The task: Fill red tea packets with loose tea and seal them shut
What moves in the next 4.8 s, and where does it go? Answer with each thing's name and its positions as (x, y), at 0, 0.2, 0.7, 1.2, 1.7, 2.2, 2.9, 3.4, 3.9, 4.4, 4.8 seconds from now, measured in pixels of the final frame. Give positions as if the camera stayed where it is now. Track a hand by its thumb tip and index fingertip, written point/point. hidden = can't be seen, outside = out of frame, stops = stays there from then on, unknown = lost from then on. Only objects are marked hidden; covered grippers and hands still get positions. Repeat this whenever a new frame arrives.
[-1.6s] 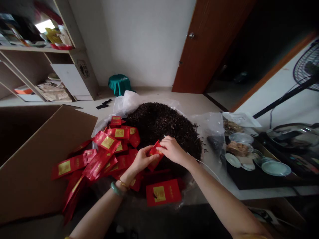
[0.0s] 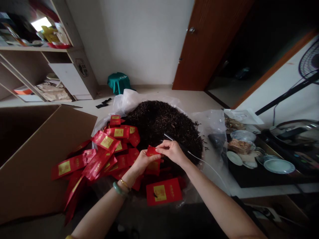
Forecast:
red tea packet: (153, 161) (152, 159) (152, 157) (151, 161) (152, 161) (152, 161) (151, 161) (152, 157) (153, 163) (132, 148) (125, 161)
black handheld heat sealer: (176, 143) (173, 142) (171, 139) (159, 148) (158, 149) (158, 149) (158, 148) (169, 141) (177, 144) stops
left hand: (161, 155)/(161, 152) (160, 153)/(159, 150) (160, 153)/(158, 151) (161, 154)/(159, 155) (161, 155)/(159, 155) (161, 155)/(159, 155) (160, 152)/(158, 153) (152, 146)/(153, 150) (151, 145)/(152, 152) (127, 133)/(128, 137) (126, 137)/(126, 134)
right hand: (156, 147)/(156, 148) (166, 141)/(164, 136) (169, 144)/(167, 135) (160, 152)/(154, 147) (160, 152)/(154, 147) (160, 152)/(155, 147) (160, 151)/(156, 146) (165, 141)/(164, 136) (154, 145)/(155, 148) (168, 169)/(160, 155) (169, 170)/(163, 168)

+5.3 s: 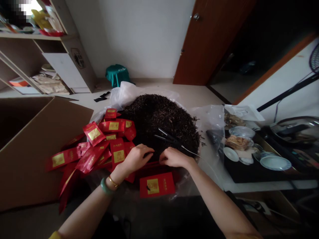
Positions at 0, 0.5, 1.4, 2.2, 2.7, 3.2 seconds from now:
red tea packet: (156, 165) (156, 144) (151, 160) (152, 151) (151, 148) (154, 150)
left hand: (151, 152)/(155, 151) (152, 145)/(148, 139) (150, 149)/(153, 150) (145, 143)/(148, 147) (137, 140)/(139, 140) (149, 155)/(154, 142)
right hand: (163, 162)/(160, 166) (165, 143)/(163, 143) (156, 147)/(154, 149) (151, 154)/(148, 151) (157, 145)/(149, 146) (151, 150)/(146, 150)

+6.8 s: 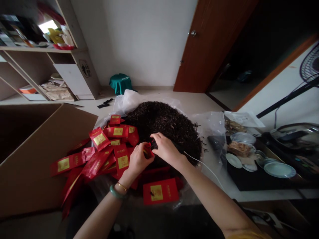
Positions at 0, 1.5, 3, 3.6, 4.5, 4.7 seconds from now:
red tea packet: (148, 151) (148, 151) (147, 152) (147, 154) (153, 155) (155, 154)
left hand: (151, 155)/(149, 145) (150, 154)/(149, 145) (150, 154)/(148, 144) (150, 155)/(147, 140) (159, 157)/(156, 151) (159, 156)/(155, 151)
right hand: (154, 149)/(149, 139) (148, 148)/(147, 153) (153, 149)/(146, 142) (151, 155)/(150, 155) (160, 152)/(157, 151) (161, 152)/(159, 148)

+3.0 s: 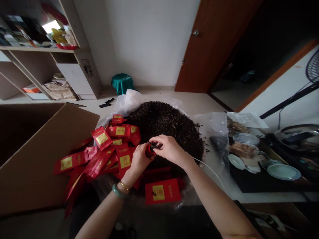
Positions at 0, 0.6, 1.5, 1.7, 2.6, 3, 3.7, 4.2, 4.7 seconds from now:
red tea packet: (149, 151) (149, 154) (156, 155) (157, 154) (156, 158) (157, 159) (156, 157) stops
left hand: (152, 154)/(150, 144) (152, 155)/(149, 140) (161, 157)/(158, 151) (161, 156)/(157, 151) (160, 161)/(158, 153) (163, 164)/(159, 155) (162, 162)/(157, 155) (162, 162)/(157, 154) (162, 158)/(155, 154)
right hand: (155, 149)/(148, 142) (153, 155)/(152, 155) (162, 152)/(159, 151) (163, 153)/(162, 148) (166, 150)/(164, 152) (165, 155)/(162, 157) (168, 152)/(168, 153) (171, 152)/(170, 152) (161, 152)/(161, 155)

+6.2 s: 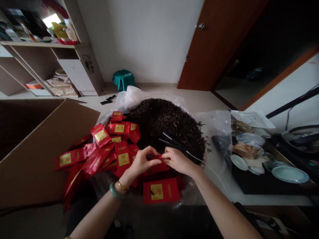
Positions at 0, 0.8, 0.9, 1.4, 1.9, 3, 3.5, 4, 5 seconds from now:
red tea packet: (157, 164) (150, 161) (150, 161) (152, 158) (154, 162) (152, 164) (149, 162) (147, 162) (148, 166)
black handheld heat sealer: (174, 142) (174, 142) (174, 142) (174, 142) (174, 142) (174, 142) (170, 140) (162, 145) (155, 153)
left hand: (162, 162)/(157, 157) (153, 148)/(147, 151) (153, 148)/(147, 147) (154, 149)/(151, 149) (155, 149)/(155, 150) (161, 158)/(160, 158) (159, 154)/(158, 155) (158, 154)/(157, 155) (159, 158)/(157, 158)
right hand: (161, 160)/(162, 166) (155, 153)/(156, 153) (156, 152)/(157, 149) (157, 151)/(160, 146) (158, 148)/(158, 147) (156, 152)/(157, 153) (172, 145)/(171, 137) (168, 150)/(166, 142) (163, 156)/(160, 151)

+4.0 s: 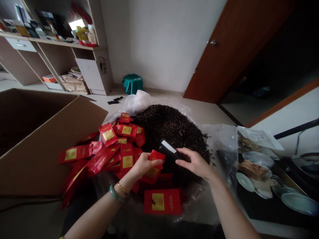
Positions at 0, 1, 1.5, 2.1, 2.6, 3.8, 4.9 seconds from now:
red tea packet: (154, 167) (155, 172) (154, 172) (153, 167) (161, 175) (144, 155) (144, 155)
red tea packet: hidden hidden hidden hidden hidden (167, 164) (166, 157)
black handheld heat sealer: (173, 153) (166, 159) (165, 159) (173, 149) (175, 147) stops
left hand: (165, 161)/(162, 162) (165, 165)/(162, 165) (164, 164)/(162, 163) (158, 152)/(159, 155) (160, 154)/(160, 165) (131, 140)/(130, 127) (159, 158)/(159, 158)
right hand: (174, 158)/(172, 149) (168, 164)/(166, 157) (168, 163)/(165, 158) (172, 151)/(170, 146) (166, 157)/(166, 160) (167, 167)/(162, 161) (175, 151)/(177, 145)

